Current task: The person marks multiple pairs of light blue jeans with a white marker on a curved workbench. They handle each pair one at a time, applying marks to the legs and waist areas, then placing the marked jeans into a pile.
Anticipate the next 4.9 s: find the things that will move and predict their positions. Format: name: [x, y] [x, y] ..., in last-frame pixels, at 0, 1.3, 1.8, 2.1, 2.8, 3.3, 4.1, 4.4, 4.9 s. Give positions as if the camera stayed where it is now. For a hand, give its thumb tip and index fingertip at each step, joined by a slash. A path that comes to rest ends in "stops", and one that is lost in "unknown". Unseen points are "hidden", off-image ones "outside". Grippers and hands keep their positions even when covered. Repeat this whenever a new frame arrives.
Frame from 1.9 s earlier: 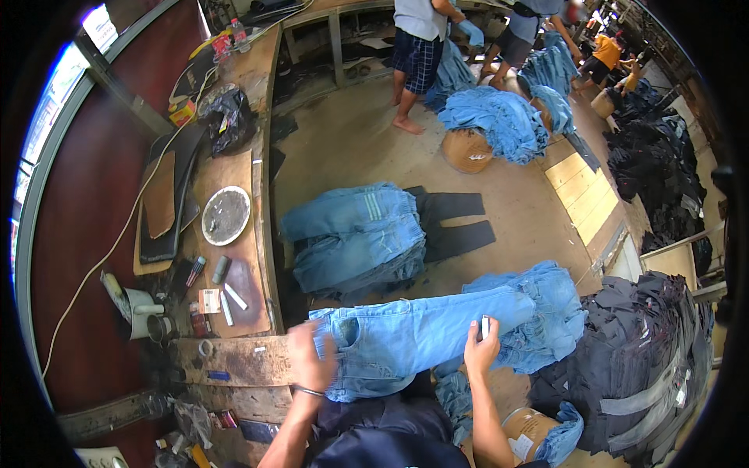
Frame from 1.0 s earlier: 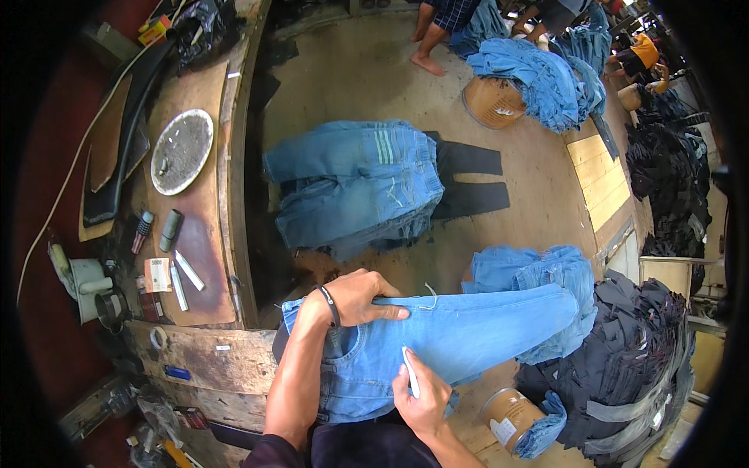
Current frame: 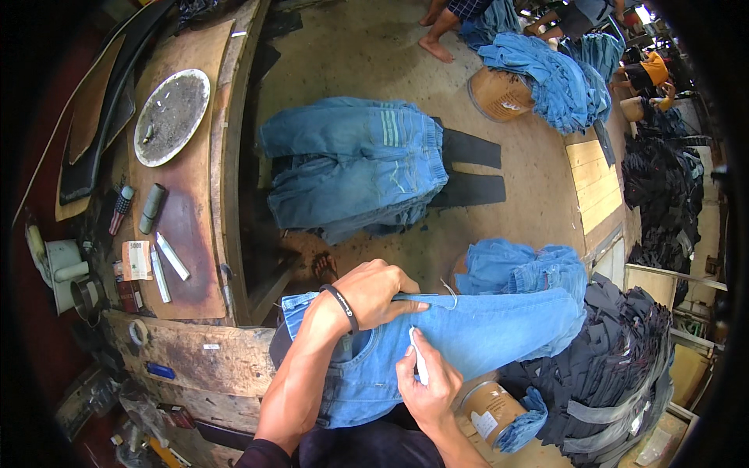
white marker: [419, 356] [424, 357] [428, 357] [427, 350] [428, 351] [423, 356] [424, 371] [426, 366] [429, 364]
right hand: [413, 348]/[417, 328] [418, 348]/[425, 327] [419, 349]/[426, 328] [419, 349]/[424, 328] [420, 352]/[427, 331] [415, 347]/[420, 327] [416, 362]/[424, 345] [418, 354]/[423, 334] [422, 353]/[428, 333]

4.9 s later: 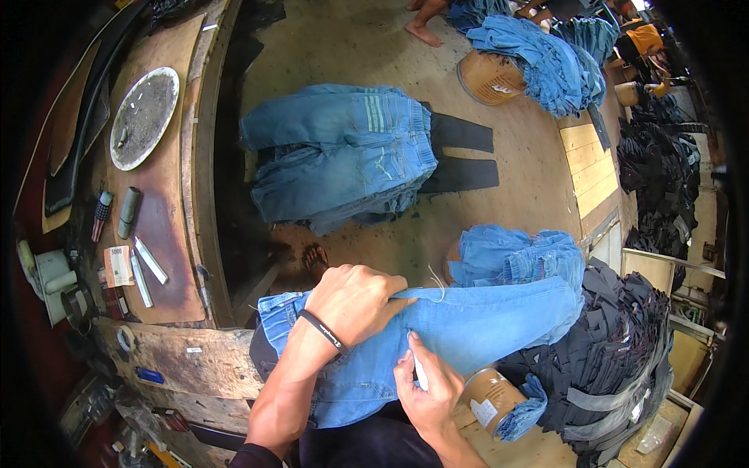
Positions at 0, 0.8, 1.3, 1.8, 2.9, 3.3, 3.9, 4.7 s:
white marker: [418, 363] [422, 362] [426, 357] [519, 332] [474, 331] [471, 380] [474, 368] [477, 350]
left hand: [407, 302]/[391, 294] [407, 301]/[388, 296] [406, 300]/[388, 295] [400, 358]/[380, 315] [486, 283]/[460, 275] stops
right hand: [411, 351]/[416, 330] [413, 353]/[420, 333] [415, 352]/[424, 332] [511, 328]/[519, 313] [467, 327]/[476, 306] [466, 364]/[474, 348] [468, 354]/[474, 337] [472, 349]/[477, 331]

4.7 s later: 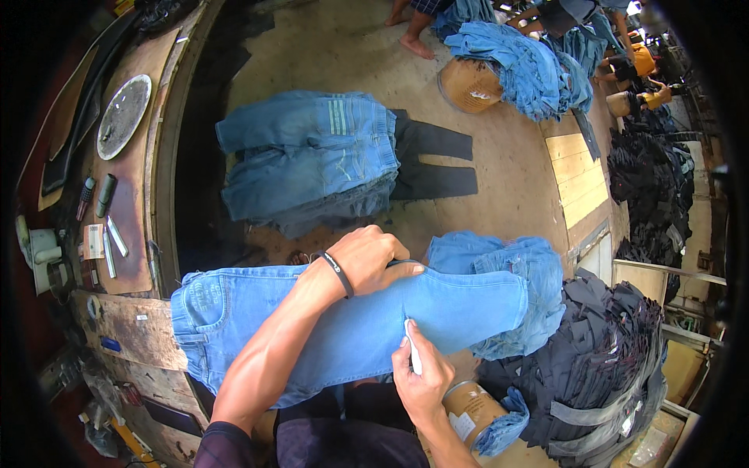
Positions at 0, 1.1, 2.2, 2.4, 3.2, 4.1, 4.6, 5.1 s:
light blue jeans: [351, 328] [350, 330] [349, 330] [348, 329] [348, 321] [393, 315] [400, 302] [408, 304]
white marker: [413, 349] [409, 368] [416, 349] [413, 339] [460, 306] [455, 305] [428, 332] [443, 335]
left hand: [419, 271]/[394, 267] [420, 269]/[393, 267] [419, 270]/[398, 269] [419, 272]/[397, 271] [224, 326]/[192, 318] [353, 355]/[343, 333] [386, 341]/[388, 342] [406, 337]/[401, 325]
right hand: [408, 348]/[412, 328] [402, 357]/[407, 337] [406, 342]/[412, 321] [406, 331]/[411, 311] [454, 304]/[457, 294] [451, 306]/[448, 295] [415, 324]/[424, 339] [430, 322]/[431, 342]

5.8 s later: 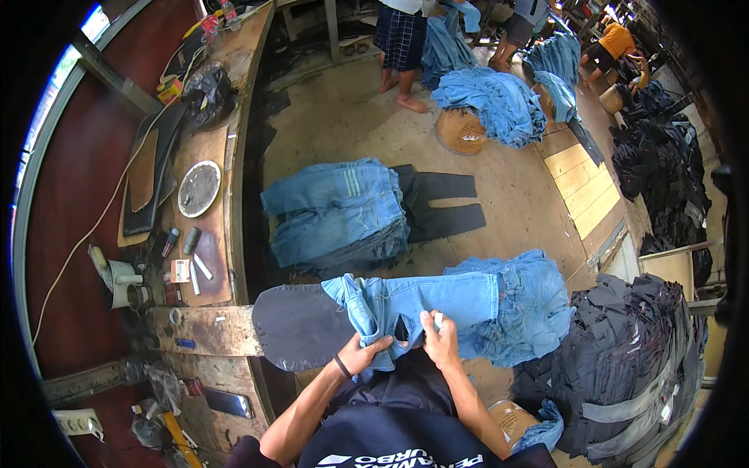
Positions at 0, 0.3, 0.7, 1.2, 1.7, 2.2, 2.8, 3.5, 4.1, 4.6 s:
light blue jeans: [403, 304] [404, 304] [403, 305] [402, 306] [408, 303] [405, 304] [405, 307] [403, 303] [370, 313] [366, 303]
white marker: [438, 321] [434, 324] [418, 329] [421, 322] [428, 329] [430, 329] [428, 332] [425, 338] [409, 325] [371, 314]
left hand: [393, 340]/[396, 332] [404, 338]/[402, 325] [392, 341]/[392, 338] [376, 338]/[382, 339] [399, 334]/[398, 327] [395, 341]/[397, 338] [377, 330]/[385, 330] [387, 332]/[395, 331] [311, 306]/[322, 308] [333, 318]/[342, 321]
right hand: [422, 313]/[429, 330] [418, 318]/[424, 329] [400, 328]/[402, 329] [405, 324]/[402, 330] [408, 331]/[411, 338] [424, 325]/[425, 328] [412, 340]/[419, 340] [420, 332]/[427, 333] [400, 317]/[406, 324] [353, 310]/[360, 327]

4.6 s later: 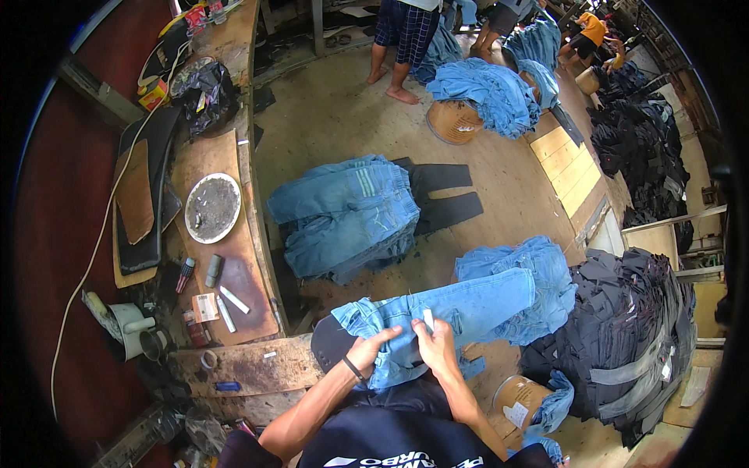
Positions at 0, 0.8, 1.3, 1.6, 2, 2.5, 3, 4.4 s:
white marker: [429, 321] [435, 328] [436, 329] [433, 359] [409, 373] [426, 363] [428, 357] [416, 328]
left hand: [395, 331]/[400, 331] [396, 338]/[401, 336] [385, 349]/[390, 339] [371, 351]/[388, 352] [362, 343]/[388, 347] [361, 342]/[384, 342] [363, 339]/[384, 337] [387, 342]/[391, 332]
right hand: [413, 320]/[419, 334] [422, 324]/[422, 337] [422, 327]/[425, 336] [425, 358]/[428, 343] [410, 367]/[414, 349] [414, 361]/[418, 351] [423, 350]/[427, 347] [402, 327]/[400, 343]

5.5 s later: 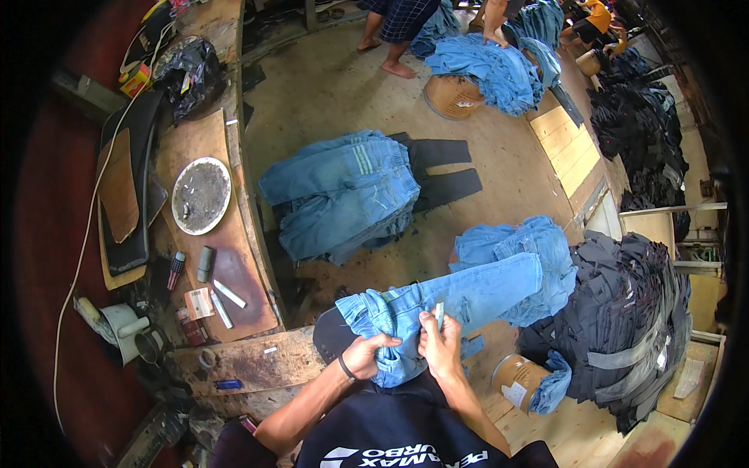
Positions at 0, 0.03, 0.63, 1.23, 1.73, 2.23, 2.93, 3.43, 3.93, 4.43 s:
white marker: [439, 315] [439, 314] [434, 337] [412, 355] [435, 340] [435, 337] [434, 331] [430, 322] [445, 310] [446, 315]
left hand: [393, 340]/[403, 338] [393, 340]/[403, 338] [385, 346]/[396, 338] [375, 336]/[390, 326] [371, 330]/[392, 327] [370, 325]/[392, 323] stops
right hand: [423, 311]/[426, 329] [423, 310]/[426, 327] [430, 340]/[431, 322] [410, 354]/[413, 334] [423, 340]/[423, 330] [431, 331]/[432, 321] [428, 330]/[429, 321] [412, 320]/[415, 320] [421, 314]/[426, 314] [427, 308]/[428, 311]

